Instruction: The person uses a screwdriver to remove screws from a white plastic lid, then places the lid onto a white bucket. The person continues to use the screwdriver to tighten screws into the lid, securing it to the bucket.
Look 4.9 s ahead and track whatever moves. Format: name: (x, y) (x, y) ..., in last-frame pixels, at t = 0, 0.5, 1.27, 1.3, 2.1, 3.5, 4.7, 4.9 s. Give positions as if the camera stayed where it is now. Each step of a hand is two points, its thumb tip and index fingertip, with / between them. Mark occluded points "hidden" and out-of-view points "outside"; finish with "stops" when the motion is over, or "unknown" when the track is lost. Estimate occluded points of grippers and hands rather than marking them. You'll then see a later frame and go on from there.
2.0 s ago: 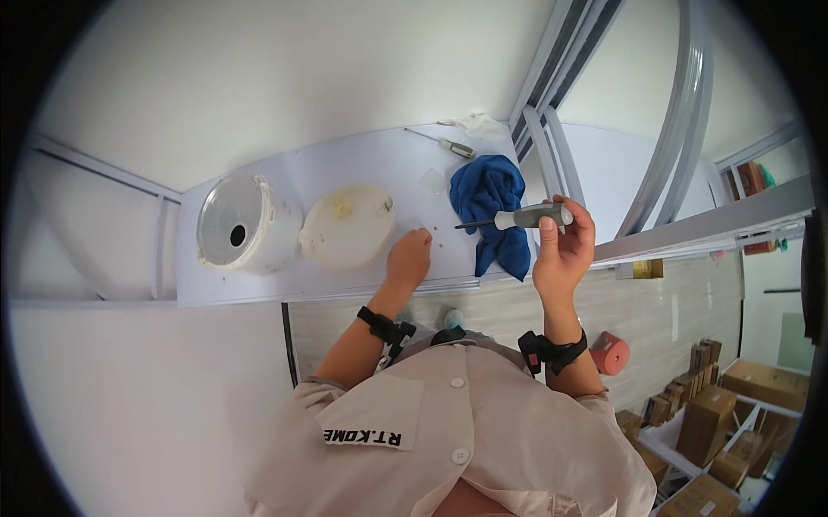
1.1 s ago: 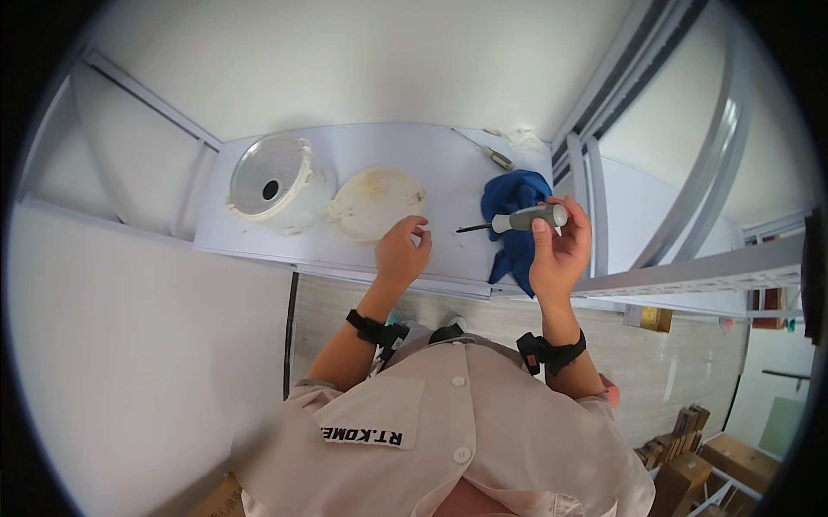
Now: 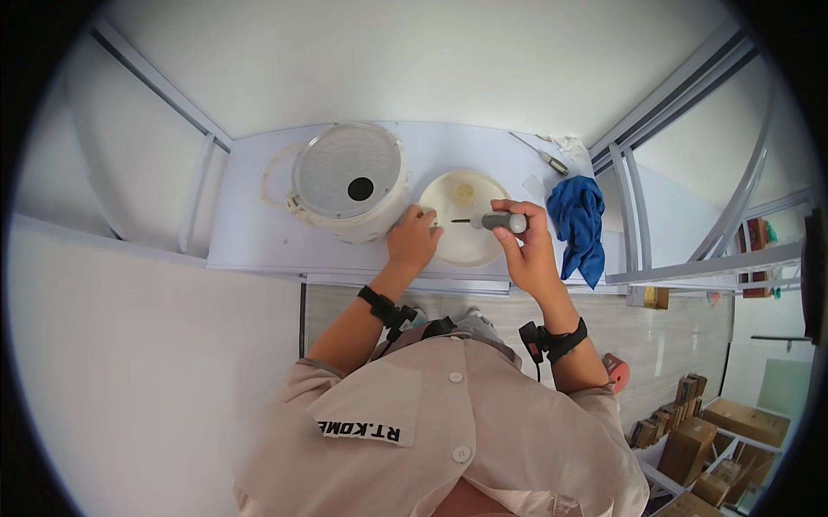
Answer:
grey-handled screwdriver with black shaft: (493, 221) (475, 215) (439, 193) (436, 198) (439, 194) (435, 199) stops
right hand: (496, 229)/(508, 209) (473, 222)/(485, 202) (437, 207)/(433, 174) (437, 207)/(429, 174) (441, 203)/(430, 173) (430, 213)/(429, 184) (428, 209)/(420, 180) (432, 214)/(421, 186)

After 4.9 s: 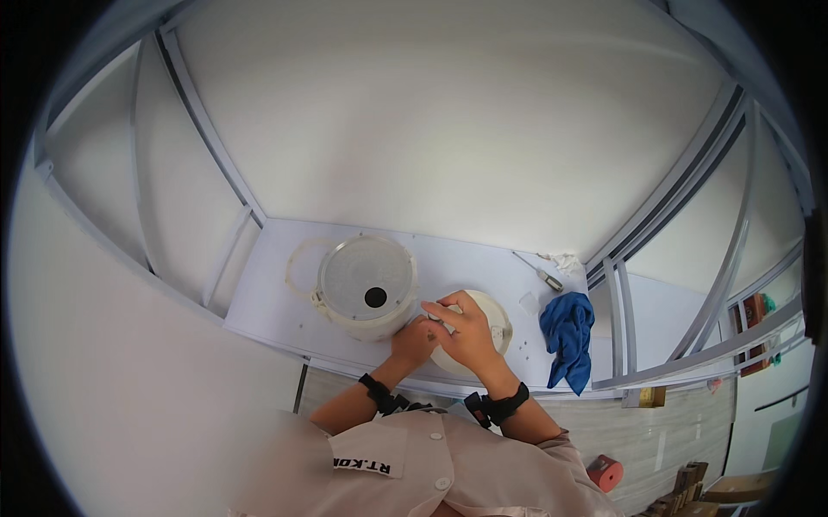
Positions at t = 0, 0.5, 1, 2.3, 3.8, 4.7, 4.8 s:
grey-handled screwdriver with black shaft: (433, 315) (454, 305) (461, 300) (499, 318) (590, 339) (593, 330) (592, 329)
left hand: (439, 334)/(434, 330) (441, 331)/(436, 329) (443, 331)/(436, 328) (431, 326)/(425, 326) (510, 355)/(507, 355) stops
right hand: (433, 325)/(426, 301) (448, 310)/(452, 283) (456, 310)/(466, 274) (492, 328)/(512, 298) (591, 344)/(610, 320) (594, 335)/(609, 311) (593, 335)/(608, 310)

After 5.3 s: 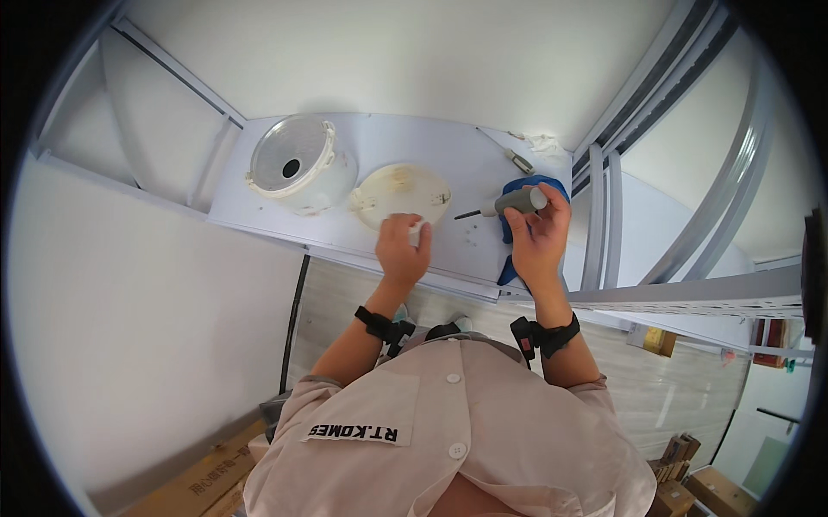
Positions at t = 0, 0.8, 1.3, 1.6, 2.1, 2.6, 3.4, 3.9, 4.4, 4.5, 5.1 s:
grey-handled screwdriver with black shaft: (508, 204) (409, 195) (381, 206) (376, 205) (366, 206) (348, 202) (342, 190) (351, 188) (366, 190) (365, 191) (335, 200)
round white plastic lid: (402, 199) (409, 209) (410, 217) (409, 219) (409, 220) (412, 222) (410, 223) (409, 223) (411, 225) (412, 225) (420, 225)
left hand: (425, 226)/(419, 220) (388, 228)/(381, 203) (384, 220)/(385, 210) (384, 221)/(385, 210) (386, 222)/(384, 212) (384, 223)/(384, 211) (386, 223)/(383, 211) stops
right hand: (505, 212)/(536, 184) (406, 204)/(423, 177) (375, 216)/(386, 194) (369, 213)/(380, 190) (360, 214)/(369, 191) (346, 213)/(347, 182) (343, 194)/(337, 169) (360, 193)/(355, 167) (373, 194)/(373, 169) (372, 197)/(371, 172) (334, 212)/(324, 186)

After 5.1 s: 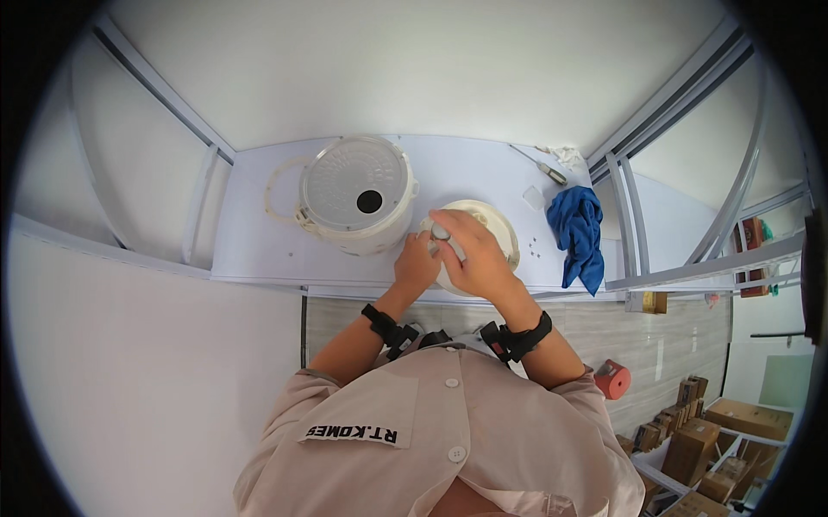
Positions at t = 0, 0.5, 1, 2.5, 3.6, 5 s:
grey-handled screwdriver with black shaft: (440, 234) (415, 257) hidden hidden (486, 243) (597, 220)
round white plastic lid: (470, 246) (468, 247) (468, 245) (466, 242) (467, 238) (505, 239)
left hand: (441, 252)/(434, 238) (442, 259)/(432, 242) (437, 259)/(430, 239) (434, 255)/(428, 232) (431, 240)/(421, 236) (530, 262)/(533, 258)
right hand: (434, 247)/(427, 219) (411, 277)/(399, 265) (412, 280)/(391, 265) (426, 260)/(407, 236) (486, 254)/(489, 229) (597, 229)/(613, 205)

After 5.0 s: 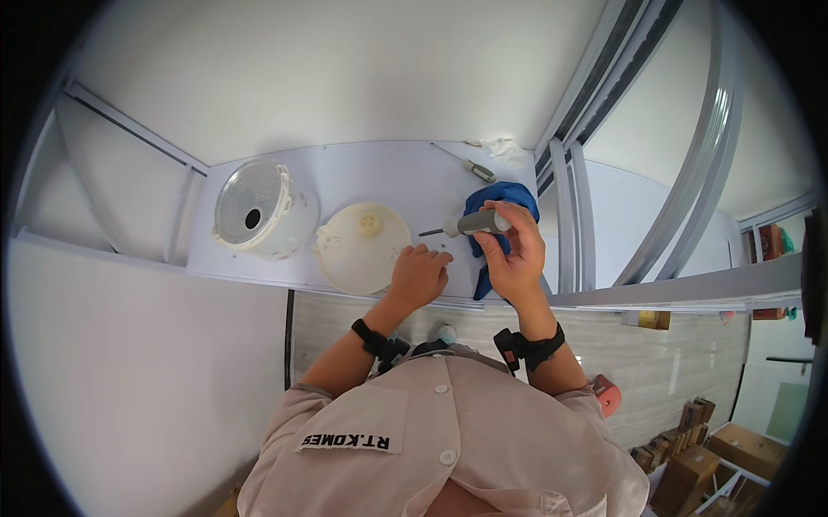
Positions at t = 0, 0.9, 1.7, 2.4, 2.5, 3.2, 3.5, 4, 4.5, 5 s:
grey-handled screwdriver with black shaft: (471, 224) (474, 228) (468, 235) (470, 229) (451, 225) (451, 238) (456, 245) (407, 261) (399, 247) (381, 241)
round white plastic lid: (364, 247) (364, 247) (364, 247) (358, 253) (357, 252) (368, 249) (370, 251) (347, 253) (345, 251) (310, 251)
left hand: (441, 269)/(446, 265) (451, 255)/(452, 254) (456, 250)/(453, 250) (365, 253)/(354, 245) (339, 261)/(323, 253) (347, 243)/(332, 239) (351, 242)/(340, 238) (362, 240)/(374, 238) (378, 254)/(392, 252) (346, 256)/(341, 214)
right hand: (475, 235)/(492, 204) (476, 239)/(494, 211) (474, 246)/(485, 218) (472, 229)/(494, 190) (453, 222)/(466, 180) (428, 239)/(437, 211) (433, 244)/(443, 218) (380, 279)/(391, 236) (363, 262)/(378, 227) (354, 256)/(362, 222)

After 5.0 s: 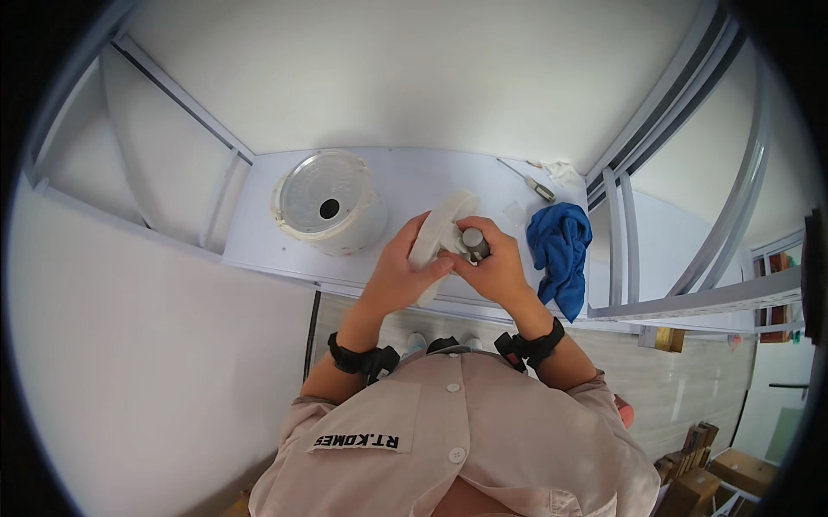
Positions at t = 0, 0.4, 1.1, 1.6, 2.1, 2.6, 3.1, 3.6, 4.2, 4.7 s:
grey-handled screwdriver with black shaft: (475, 244) (466, 243) (467, 244) (468, 249) (518, 244) (539, 239) (498, 268) (518, 259) (514, 267) (500, 266)
round white plastic lid: (440, 243) (447, 244) (458, 244) (449, 259) (423, 225) (456, 232) (424, 276) (426, 229) (448, 234) (446, 235)
left hand: (443, 255)/(435, 214) (439, 254)/(434, 211) (439, 252)/(437, 211) (438, 257)/(435, 216) (388, 243)/(358, 206) (389, 260)/(382, 226) (451, 287)/(429, 252) (448, 281)/(417, 284) (478, 289)/(433, 287) (473, 285)/(430, 265)
right hand: (445, 256)/(458, 224) (444, 255)/(453, 226) (446, 253)/(456, 228) (446, 257)/(457, 232) (489, 238)/(506, 222) (513, 233)/(516, 201) (475, 277)/(464, 235) (475, 272)/(496, 238) (484, 280)/(482, 247) (471, 276)/(472, 246)

